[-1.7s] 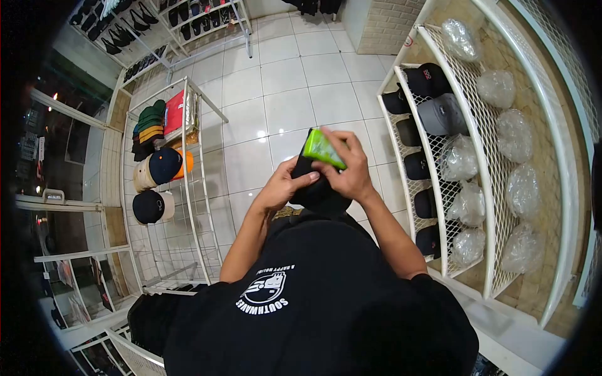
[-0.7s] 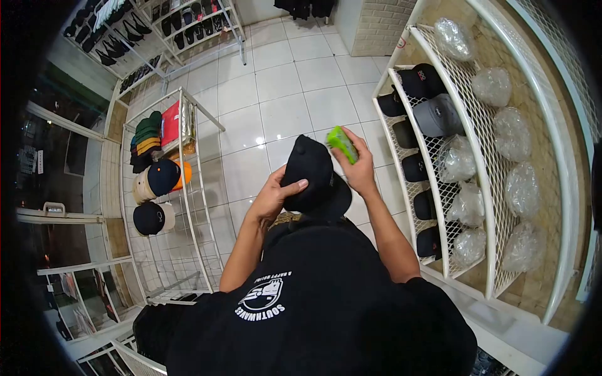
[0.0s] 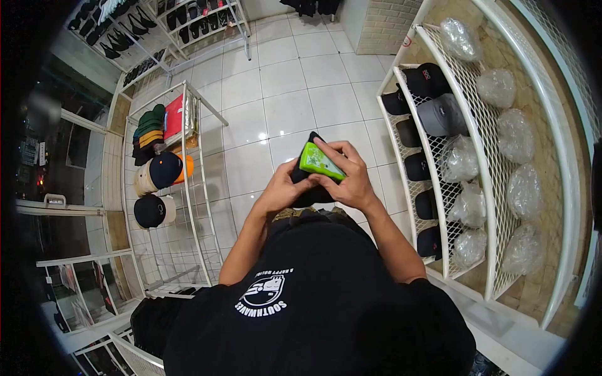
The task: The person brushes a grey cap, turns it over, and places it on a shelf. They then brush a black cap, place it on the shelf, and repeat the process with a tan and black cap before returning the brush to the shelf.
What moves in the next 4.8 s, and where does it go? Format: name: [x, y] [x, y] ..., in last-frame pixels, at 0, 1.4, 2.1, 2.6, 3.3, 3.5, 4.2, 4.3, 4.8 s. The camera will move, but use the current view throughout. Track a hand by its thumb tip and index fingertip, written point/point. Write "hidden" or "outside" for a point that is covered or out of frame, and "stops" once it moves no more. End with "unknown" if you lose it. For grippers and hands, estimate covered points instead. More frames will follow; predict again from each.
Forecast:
black baseball cap: [312, 183] [312, 183] [313, 187] [314, 163] [314, 177] [311, 178] [309, 178] [304, 167] [314, 161]
green cleaning brush: [322, 163] [324, 151] [328, 147] [357, 150] [335, 139] [324, 150] [332, 152] [328, 167] [327, 184]
left hand: [318, 174]/[317, 164] [310, 183]/[313, 169] [310, 188]/[315, 174] [298, 173]/[300, 157] [320, 191]/[321, 178] [317, 187]/[319, 172] [314, 188]/[315, 171] [306, 183]/[307, 165] [309, 181]/[312, 165]
right hand: [316, 169]/[321, 135] [314, 160]/[321, 124] [321, 151]/[327, 128] [349, 152]/[354, 130] [323, 146]/[338, 116] [312, 163]/[318, 130] [322, 159]/[331, 126] [319, 177]/[328, 143] [318, 191]/[329, 159]

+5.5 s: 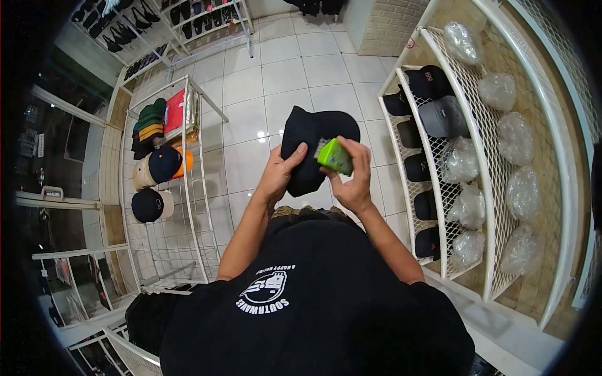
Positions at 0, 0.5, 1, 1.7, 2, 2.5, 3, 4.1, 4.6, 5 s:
black baseball cap: [310, 143] [303, 137] [327, 152] [284, 143] [250, 150] [163, 156] [151, 158] [182, 181] [198, 153] [201, 154]
green cleaning brush: [335, 157] [342, 168] [371, 143] [297, 120] [245, 124] [196, 127] [206, 132] [199, 157] [215, 142] [237, 140]
left hand: [302, 141]/[308, 142] [284, 128]/[297, 124] [291, 128]/[311, 130] [274, 136]/[279, 127] [244, 138]/[251, 129] [153, 151]/[161, 140] [135, 162]/[146, 143] [167, 172]/[179, 161] [203, 180]/[204, 159] [166, 170]/[168, 157]
right hand: [328, 167]/[339, 138] [336, 178]/[348, 151] [360, 155]/[370, 122] [295, 134]/[298, 92] [250, 137]/[236, 98] [193, 141]/[191, 104] [198, 141]/[209, 107] [193, 166]/[201, 134] [185, 148]/[231, 114] [216, 149]/[238, 114]

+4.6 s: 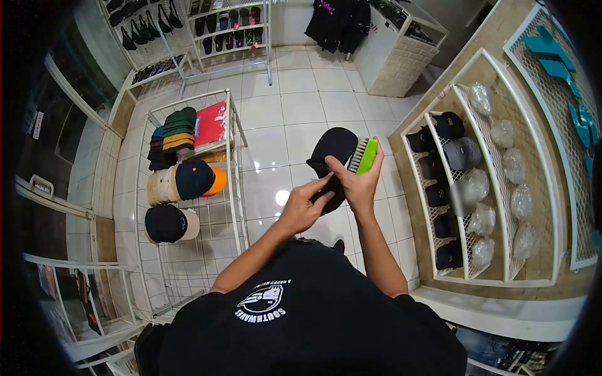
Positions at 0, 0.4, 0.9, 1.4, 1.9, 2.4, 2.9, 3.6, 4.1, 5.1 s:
black baseball cap: [331, 164] [326, 167] [322, 188] [343, 203] [345, 191] [320, 200] [308, 186] [312, 204] [313, 207] [311, 196]
green cleaning brush: [363, 157] [377, 159] [371, 159] [342, 172] [333, 170] [327, 162] [335, 166] [319, 170] [315, 182] [314, 176]
left hand: [331, 192]/[332, 172] [294, 176]/[298, 163] [306, 185]/[307, 182] [328, 196]/[332, 186] [319, 192]/[324, 177] [311, 195]/[313, 175] [300, 189]/[299, 174] [293, 172]/[299, 181] [295, 179]/[300, 182] [286, 174]/[293, 179]
right hand: [329, 157]/[373, 137] [355, 164]/[374, 137] [357, 156]/[379, 140] [335, 176]/[357, 152] [329, 170]/[345, 151] [323, 162]/[337, 143] [330, 171]/[343, 145] [316, 183]/[320, 158] [311, 194]/[315, 171] [311, 190]/[316, 164]

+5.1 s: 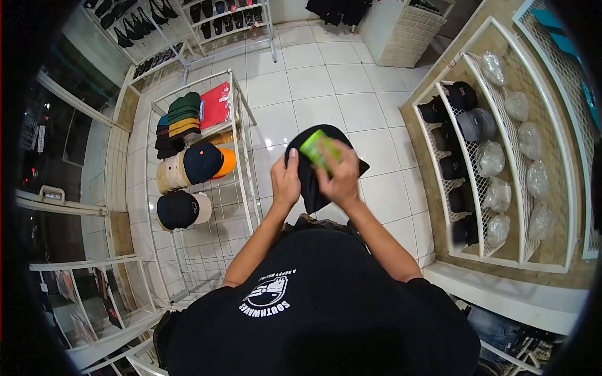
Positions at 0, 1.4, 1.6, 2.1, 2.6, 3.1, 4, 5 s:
black baseball cap: [319, 171] [323, 172] [324, 178] [327, 183] [329, 183] [333, 187] [333, 186] [332, 181]
green cleaning brush: [320, 149] [360, 140] [371, 138] [340, 139] [344, 143] [335, 144] stops
left hand: [291, 149]/[299, 154] [304, 151]/[297, 159] [300, 156]/[295, 166] [311, 162]/[304, 166] [313, 163]/[308, 167] stops
right hand: [317, 164]/[321, 137] [350, 155]/[351, 131] [363, 137]/[376, 116] [329, 146]/[349, 125] [333, 143]/[358, 129] [325, 146]/[351, 134] stops

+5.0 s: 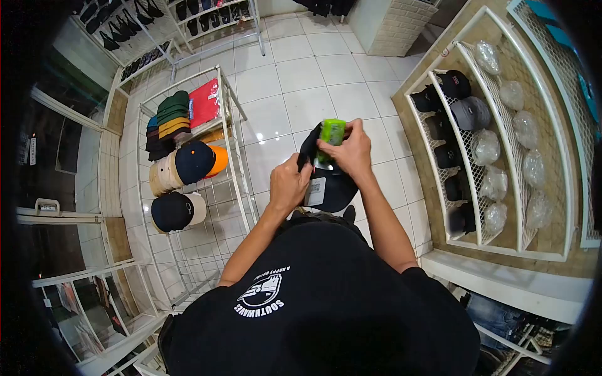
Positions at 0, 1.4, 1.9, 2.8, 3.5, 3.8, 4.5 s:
black baseball cap: [328, 177] [323, 174] [326, 170] [325, 170] [326, 160] [328, 166] [326, 174]
green cleaning brush: [330, 140] [321, 137] [307, 154] [315, 136] [304, 162] [342, 141] [338, 135]
left hand: [308, 159]/[303, 160] [302, 181]/[307, 149] [300, 179]/[302, 145] [301, 180]/[305, 142] [298, 175]/[300, 141] [302, 175]/[310, 151] [303, 183]/[306, 149]
right hand: [320, 139]/[348, 127] [312, 143]/[330, 117] [308, 153]/[319, 125] [307, 146]/[321, 118] [304, 167]/[312, 140] [333, 143]/[347, 125] [327, 144]/[351, 127]

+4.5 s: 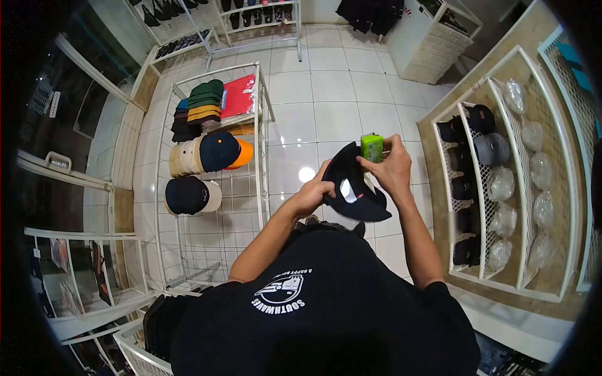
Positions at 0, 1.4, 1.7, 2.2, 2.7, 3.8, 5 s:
black baseball cap: [354, 184] [363, 199] [360, 198] [356, 193] [353, 187] [357, 160] [358, 163]
green cleaning brush: [372, 149] [347, 169] [348, 167] [353, 160] [369, 156] [388, 170] [338, 156]
left hand: [331, 189]/[339, 158] [338, 198]/[348, 179] [333, 198]/[344, 172] [332, 196]/[342, 167] [329, 193]/[339, 164] [328, 164]/[329, 147] [335, 163]/[333, 146]
right hand: [360, 156]/[385, 144] [340, 178]/[360, 155] [341, 175]/[360, 153] [345, 167]/[365, 145] [359, 157]/[383, 145] [389, 165]/[385, 153] [338, 157]/[350, 136]

